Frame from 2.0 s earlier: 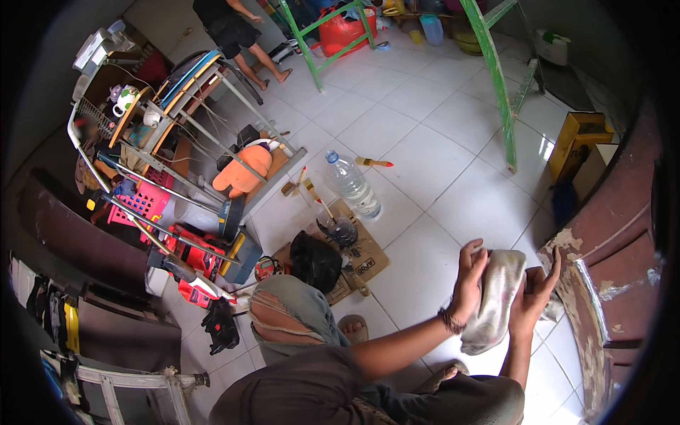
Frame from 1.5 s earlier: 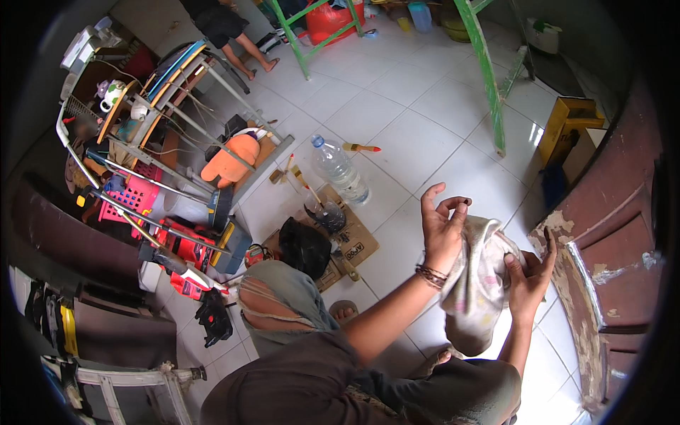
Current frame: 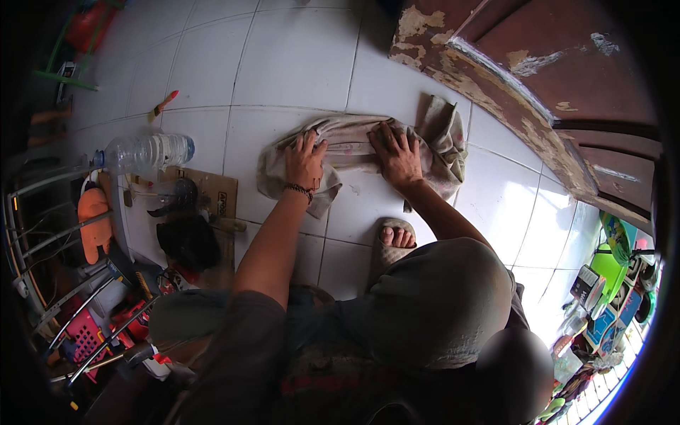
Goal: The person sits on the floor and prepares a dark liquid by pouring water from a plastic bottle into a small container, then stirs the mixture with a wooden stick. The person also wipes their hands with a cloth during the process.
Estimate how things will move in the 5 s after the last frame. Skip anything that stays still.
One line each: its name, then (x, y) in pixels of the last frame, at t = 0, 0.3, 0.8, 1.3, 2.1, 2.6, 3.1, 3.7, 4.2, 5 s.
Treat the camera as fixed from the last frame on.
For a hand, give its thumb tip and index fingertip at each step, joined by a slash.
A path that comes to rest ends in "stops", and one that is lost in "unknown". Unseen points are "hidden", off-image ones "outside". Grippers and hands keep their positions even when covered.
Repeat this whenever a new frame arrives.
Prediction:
stained beige cloth: (359, 151) (363, 158) (379, 165) (395, 155) (346, 151) (329, 140) (318, 141) (188, 166) (199, 178) (211, 184)
large clear plastic bottle: (147, 153) (147, 153) (147, 153) (147, 153) (147, 153) (147, 153) (141, 148) (182, 123) (196, 131) (206, 131)
left hand: (320, 159)/(320, 147) (300, 165)/(302, 160) (318, 152)/(320, 138) (337, 123)/(338, 121) (293, 101)/(295, 102) (129, 147)/(94, 161) (151, 125)/(121, 156) (200, 117)/(146, 119) (207, 119)/(164, 105) (218, 144)/(171, 103)
right hand: (382, 160)/(372, 137) (398, 168)/(393, 144) (362, 169)/(356, 138) (338, 156)/(337, 129) (320, 98)/(299, 66) (289, 126)/(279, 93) (320, 131)/(319, 103) (135, 84)/(130, 46) (157, 105)/(150, 72) (188, 91)/(145, 62)

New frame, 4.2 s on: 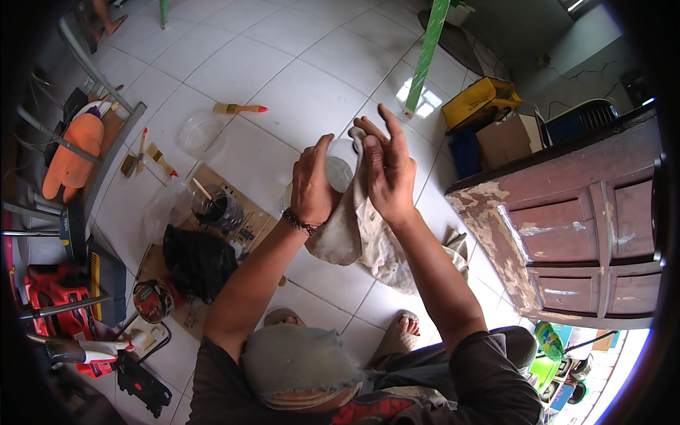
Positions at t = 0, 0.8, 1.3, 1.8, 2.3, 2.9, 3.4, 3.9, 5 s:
stained beige cloth: (367, 228) (426, 246) (415, 252) (412, 253) (404, 245) (398, 241) (398, 248) (397, 237) (466, 255)
large clear plastic bottle: (329, 175) (372, 191) (371, 190) (347, 216) (314, 214) (305, 209) (351, 184) (300, 153) (292, 161)
left hand: (350, 174)/(329, 131) (378, 208)/(383, 152) (379, 207)/(377, 149) (374, 221)/(370, 161) (359, 220)/(354, 157) (351, 214)/(343, 150) (371, 201)/(376, 139) (322, 168)/(288, 118) (483, 208)/(460, 217)
right hand: (369, 140)/(381, 108) (441, 174)/(446, 130) (422, 168)/(449, 134) (427, 163)/(440, 144) (422, 162)/(431, 145) (410, 159)/(418, 144) (417, 161)/(429, 119) (413, 208)/(411, 175) (482, 200)/(472, 210)

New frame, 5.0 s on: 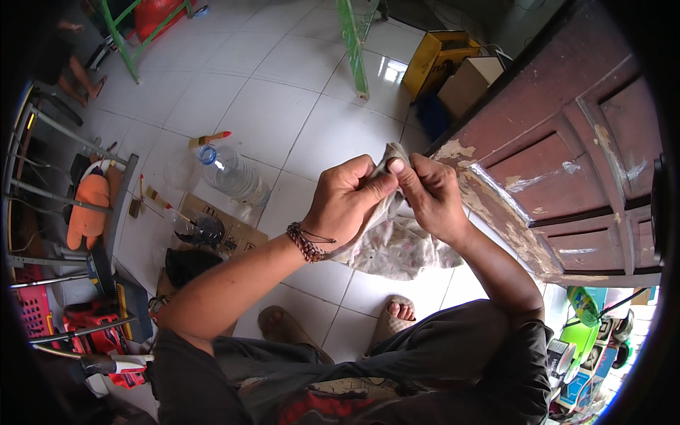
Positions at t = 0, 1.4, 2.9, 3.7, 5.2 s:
stained beige cloth: (389, 234) (405, 241) (425, 189) (433, 192) (378, 221)
left hand: (394, 177)/(370, 193) (377, 156)/(381, 141) (387, 207)/(398, 138) (360, 210)/(377, 129) (354, 159)/(357, 157)
right hand: (393, 169)/(396, 182) (368, 216)/(373, 115) (462, 120)/(435, 112) (471, 127)/(441, 121) (501, 149)/(443, 135)

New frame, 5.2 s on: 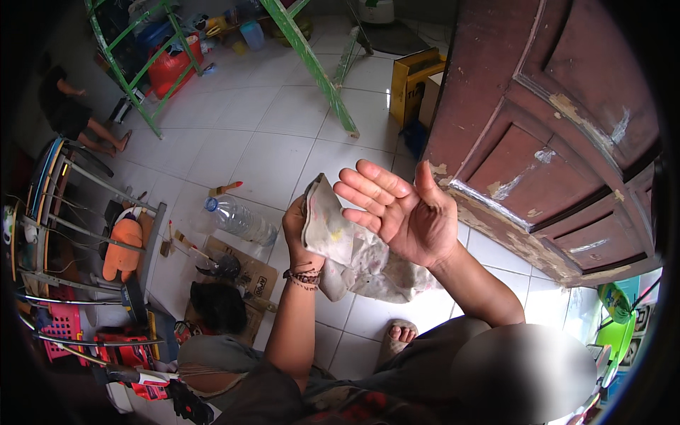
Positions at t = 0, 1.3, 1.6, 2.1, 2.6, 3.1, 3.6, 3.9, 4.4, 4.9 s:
stained beige cloth: (356, 246) (381, 262) (378, 259) (379, 265) (349, 281) stops
left hand: (314, 195)/(322, 193) (372, 201)/(372, 208) (378, 201)/(384, 212) (361, 198)/(367, 213) (261, 295)/(253, 298) (231, 271)/(211, 274) (232, 268)/(210, 266) (233, 266)/(206, 266) (234, 267)/(207, 263) (214, 285)/(190, 271)
right hand: (429, 159)/(357, 163) (379, 207)/(379, 200) (393, 191)/(390, 205) (371, 229)/(378, 234) (313, 281)/(313, 271) (237, 275)/(232, 240) (229, 277)/(226, 238) stops

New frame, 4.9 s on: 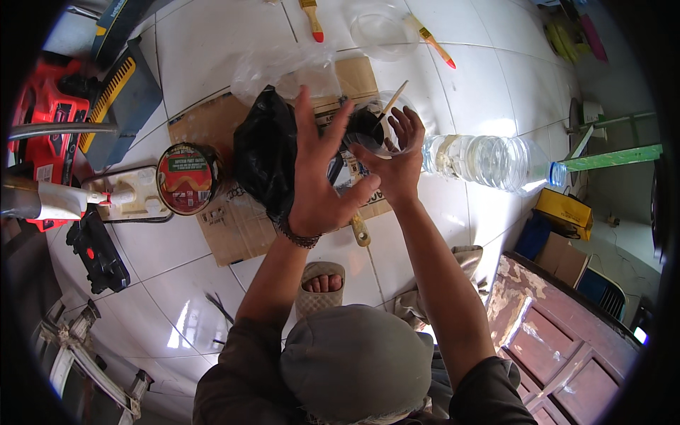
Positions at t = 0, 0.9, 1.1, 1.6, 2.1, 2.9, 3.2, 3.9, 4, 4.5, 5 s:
left hand: (368, 177)/(348, 102) (325, 163)/(358, 125) (334, 144)/(380, 101) (323, 175)/(355, 124) (352, 183)/(373, 124) (324, 174)/(367, 125) (320, 161)/(370, 124) (274, 149)/(359, 119) (265, 149)/(362, 121) (276, 146)/(350, 110) (370, 179)/(371, 134)

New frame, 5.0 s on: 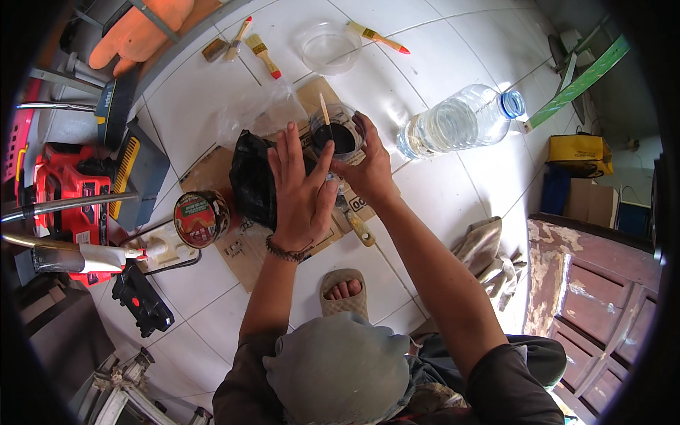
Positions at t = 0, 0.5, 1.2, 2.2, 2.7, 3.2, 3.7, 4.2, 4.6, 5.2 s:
stained beige cloth: (484, 263) (484, 263) (484, 263) (484, 263) (470, 260) (471, 255) (473, 251) stops
wooden stirring stick: (324, 109) (334, 105) (350, 118) (362, 117) stops
left hand: (333, 180)/(328, 142) (314, 142)/(311, 114) (323, 163)/(312, 134) (312, 183)/(372, 168) (442, 218)/(457, 221) (436, 217)/(444, 196) (429, 212)/(454, 208) (434, 218)/(435, 193) (435, 227)/(431, 194) (407, 212)/(418, 189)
right hand: (325, 164)/(361, 112) (336, 95)/(337, 76) (354, 104)/(362, 99) (503, 229)/(502, 229) (473, 242)/(477, 236) (433, 274)/(446, 257) (462, 224)/(449, 217) (449, 210)/(445, 208) (439, 205)/(441, 199) (442, 196)/(442, 195)

